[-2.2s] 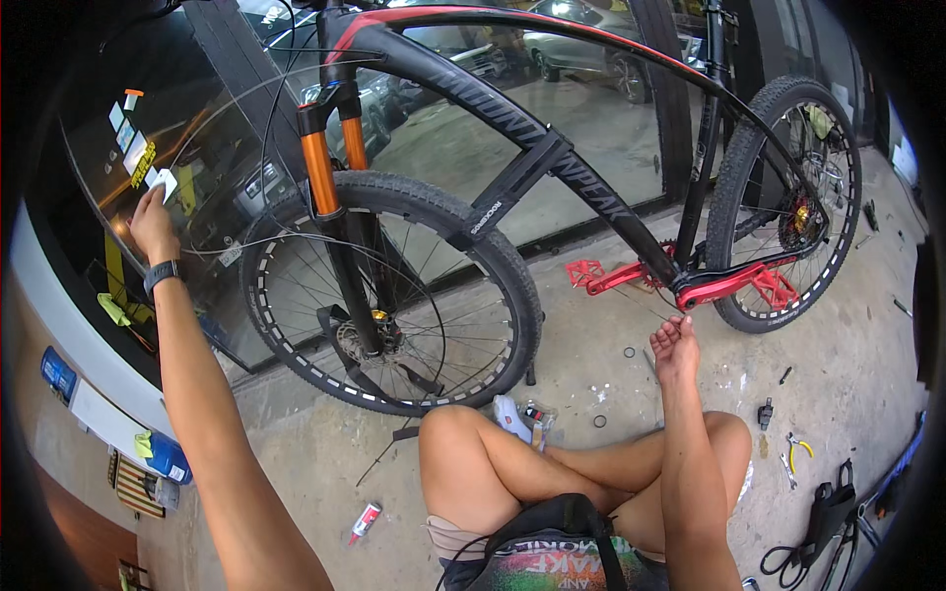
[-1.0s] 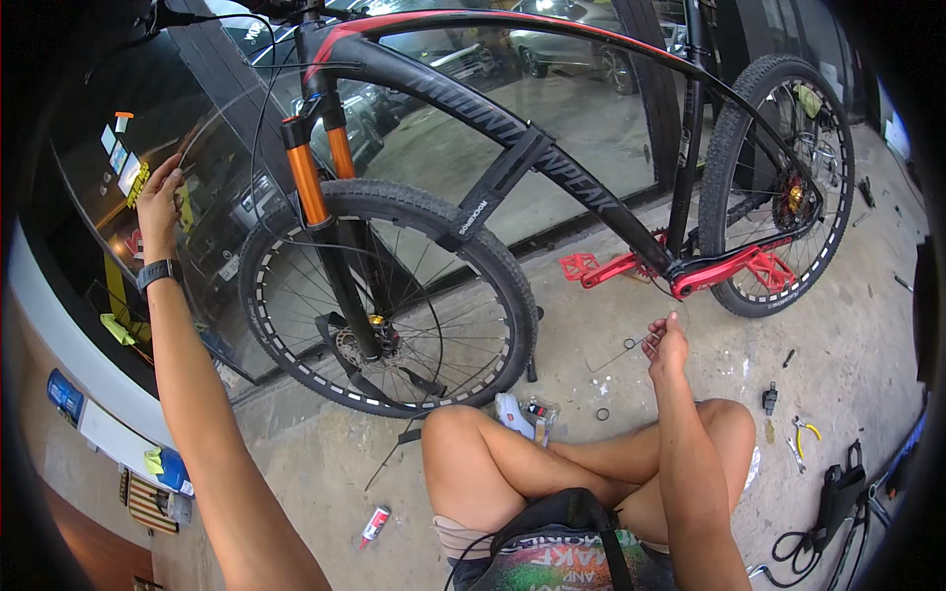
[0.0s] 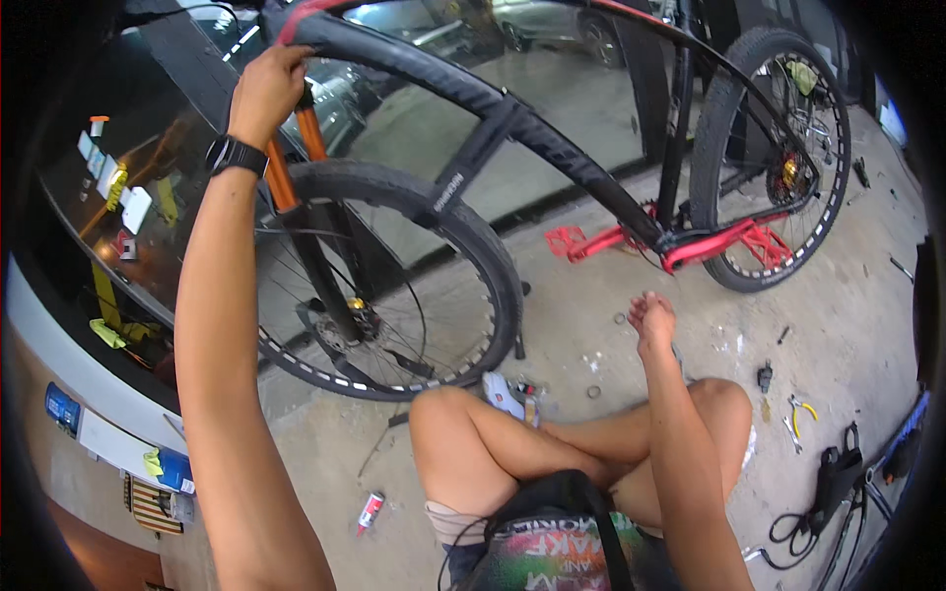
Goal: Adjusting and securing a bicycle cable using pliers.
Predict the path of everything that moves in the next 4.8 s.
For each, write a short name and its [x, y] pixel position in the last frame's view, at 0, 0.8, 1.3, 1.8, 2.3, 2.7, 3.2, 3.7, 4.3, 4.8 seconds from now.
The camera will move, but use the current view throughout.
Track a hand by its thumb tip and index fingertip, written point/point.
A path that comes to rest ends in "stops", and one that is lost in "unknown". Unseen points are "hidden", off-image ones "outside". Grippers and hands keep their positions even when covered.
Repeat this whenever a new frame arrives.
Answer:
long silver bicycle cable: hidden hidden [272, 76] [287, 74] [298, 53] [266, 62] [166, 190] [289, 263] [303, 268] [396, 216]
thin black bent wire spoke: hidden hidden [601, 327] [604, 330] [602, 329] [596, 319] [594, 337] [506, 254] [360, 135] [433, 202]
left hand: [292, 59]/[297, 45] [235, 73]/[234, 62] [250, 95]/[239, 81] [286, 113]/[279, 92] [284, 59]/[288, 53] [240, 75]/[241, 67] [110, 348]/[109, 344] [238, 453]/[243, 450] [329, 474]/[333, 473] [364, 465]/[365, 465]
right hand: [649, 291]/[642, 294] [651, 287]/[648, 285] [649, 286]/[644, 291] [650, 289]/[643, 294] [650, 287]/[641, 291] [651, 288]/[640, 291] [645, 284]/[633, 290] [514, 264]/[515, 272] [329, 49]/[336, 35] [349, 98]/[342, 99]

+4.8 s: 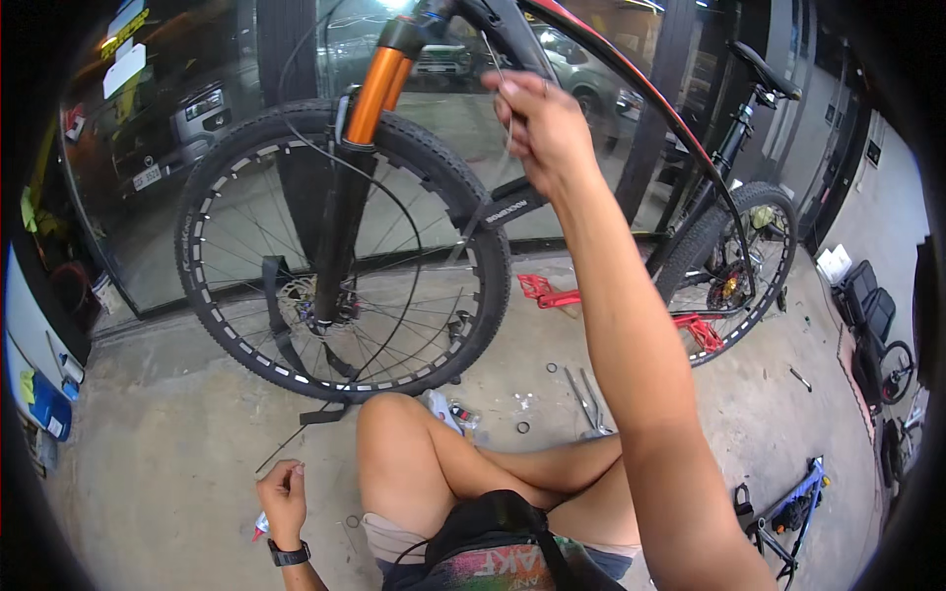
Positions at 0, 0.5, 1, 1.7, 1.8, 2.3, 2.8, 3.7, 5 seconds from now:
long silver bicycle cable: [473, 214] [588, 258] [554, 365] [554, 357] [556, 353] [559, 344] [568, 374] [529, 331] hidden
thin black bent wire spoke: [500, 216] [569, 343] [578, 375] [587, 410] [582, 409] [574, 390] [574, 399] [565, 357] [550, 417]
left hand: [297, 468]/[298, 468] [428, 395]/[421, 370] [549, 368]/[551, 366] [530, 362]/[528, 360] [533, 357]/[530, 357] [512, 344]/[510, 343] [523, 396]/[524, 393] [500, 336]/[501, 336] [502, 394]/[506, 362]
right hand: [504, 87]/[488, 82] [592, 264]/[580, 259] [562, 359]/[558, 357] [575, 358]/[573, 357] [577, 356]/[573, 354] [631, 333]/[618, 323] [640, 334]/[625, 324] [569, 357]/[574, 332] [562, 423]/[552, 416]

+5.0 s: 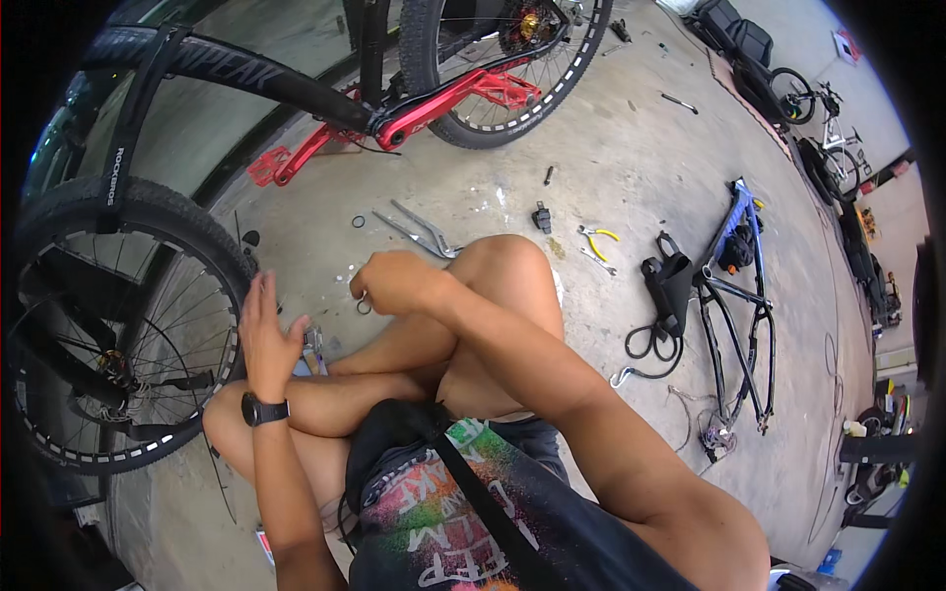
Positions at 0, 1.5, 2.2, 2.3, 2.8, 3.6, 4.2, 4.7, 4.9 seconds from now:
thin black bent wire spoke: [359, 300] [309, 294] [300, 310] [302, 309] [291, 305] [270, 320] [273, 322] [261, 327] [254, 332]
silver slip-joint pliers: [420, 233] [420, 233] [461, 228] [490, 227] [576, 225] [385, 207] [320, 308] [296, 300] [297, 302]
left hand: [294, 315]/[272, 281] [310, 334]/[316, 330] [306, 336]/[313, 333] [306, 335]/[313, 333] [296, 342]/[302, 339] [281, 351]/[289, 349] [277, 353]/[286, 348] [264, 363]/[265, 350] [257, 366]/[257, 354]
right hand: [375, 298]/[363, 296] [468, 267]/[465, 250] [515, 256]/[520, 251] [537, 238]/[539, 237] [612, 169]/[597, 177] [430, 212]/[417, 223] [377, 277]/[388, 302] [352, 274]/[367, 301] [354, 275]/[367, 303]

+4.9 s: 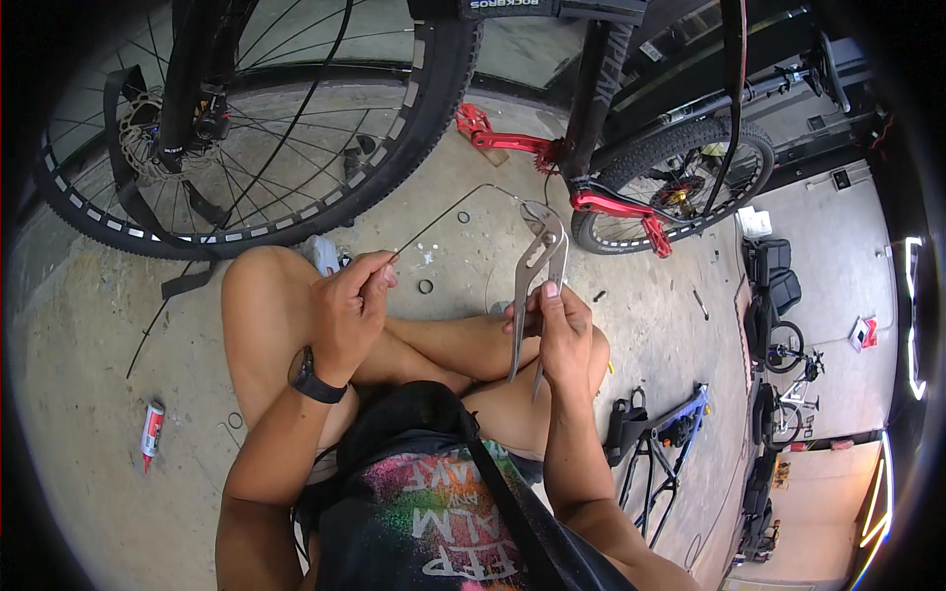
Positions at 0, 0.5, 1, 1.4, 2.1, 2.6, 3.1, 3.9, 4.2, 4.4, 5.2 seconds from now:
thin black bent wire spoke: [414, 239] [422, 248] [441, 257] [492, 254] [500, 281] [502, 285] [499, 289] [517, 293] [521, 282] [522, 276] [530, 281]
silver slip-joint pliers: [540, 272] [534, 272] [546, 274] [535, 281] [551, 300] [552, 304] [548, 304] [552, 307] [556, 302] [561, 302] [560, 309]
left hand: [387, 268]/[392, 259] [385, 275]/[392, 261] [409, 286]/[415, 276] [481, 270]/[492, 277] [481, 298]/[496, 280] [478, 304]/[494, 285] [480, 306]/[496, 291] [515, 308]/[509, 327] [519, 294]/[512, 317] [522, 285]/[517, 308] [530, 292]/[534, 280]
right hand: [551, 282]/[530, 305] [546, 285]/[522, 305] [544, 290]/[528, 304] [522, 309]/[515, 304] [547, 327]/[517, 321] [547, 327]/[518, 323] [540, 328]/[514, 322] [546, 327]/[553, 324] [570, 327]/[571, 312] [580, 325]/[583, 309] [551, 331]/[554, 318]

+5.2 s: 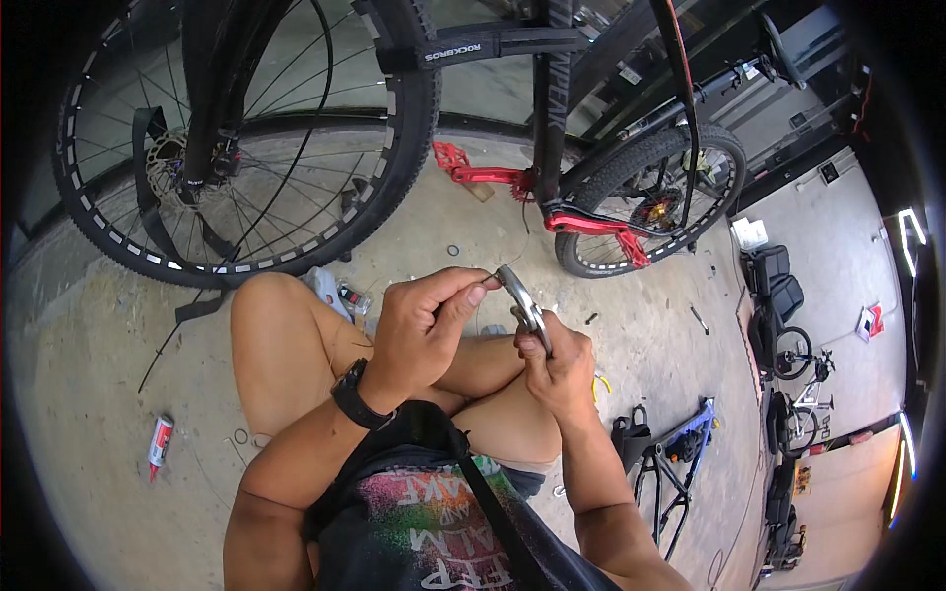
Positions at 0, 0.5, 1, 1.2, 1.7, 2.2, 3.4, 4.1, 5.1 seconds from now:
thin black bent wire spoke: [485, 279] [495, 312] [496, 302] [499, 303] [497, 314] [493, 314] [485, 304] [484, 305] [487, 332]
silver slip-joint pliers: [528, 313] [541, 342] [540, 327] [542, 329] [544, 339] [530, 337] [526, 332] [522, 332] [525, 355]
left hand: [483, 287]/[491, 280] [492, 323]/[503, 314] [478, 321]/[490, 299] [478, 322]/[490, 297] [477, 328]/[488, 308] [481, 327]/[493, 306] [471, 319]/[479, 297] [470, 320]/[480, 300] [471, 338]/[498, 296]
right hand: [520, 332]/[522, 320] [521, 363]/[509, 370] [521, 347]/[509, 335] [521, 349]/[508, 338] [522, 356]/[509, 351] [512, 357]/[497, 347] [506, 352]/[494, 329] [503, 353]/[489, 333] [536, 371]/[491, 383]

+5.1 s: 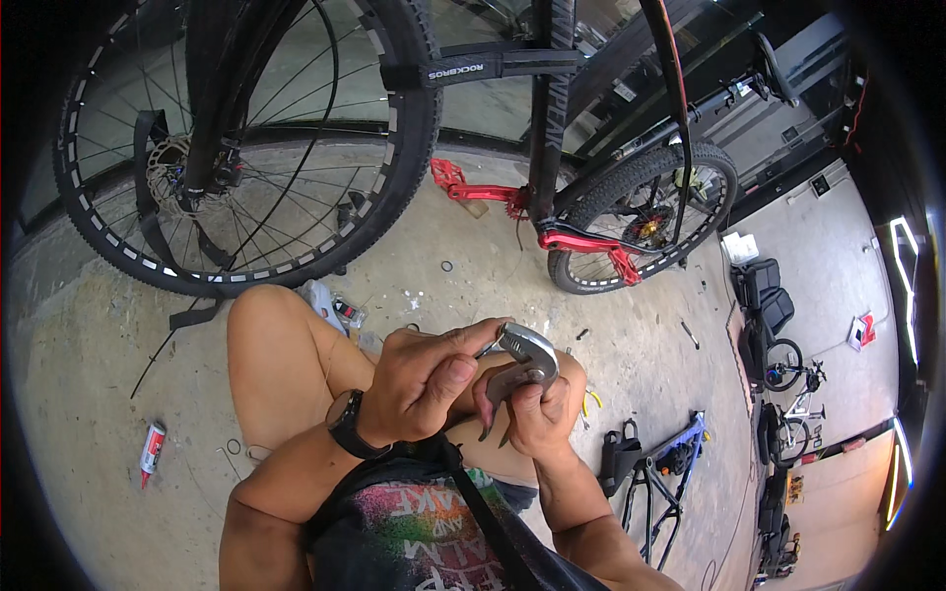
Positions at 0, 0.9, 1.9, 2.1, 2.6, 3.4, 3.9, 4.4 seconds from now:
thin black bent wire spoke: [485, 350] [493, 391] [477, 285] [492, 294] [504, 305] [502, 318] [498, 320] [493, 313]
silver slip-joint pliers: [520, 372] [520, 411] [532, 342] [533, 349] [545, 341] [547, 360] [544, 357] [539, 352]
left hand: [470, 357]/[495, 315] [489, 400]/[514, 347] [461, 298]/[479, 281] [468, 304]/[488, 285] [461, 319]/[497, 294] [474, 326]/[496, 313] [472, 327]/[491, 313] [464, 324]/[485, 309]
right hand: [532, 388]/[486, 399] [554, 415]/[502, 476] [559, 346]/[495, 343] [560, 357]/[498, 354] [533, 361]/[510, 324] [526, 370]/[522, 321] [527, 357]/[527, 313] [523, 363]/[523, 330]

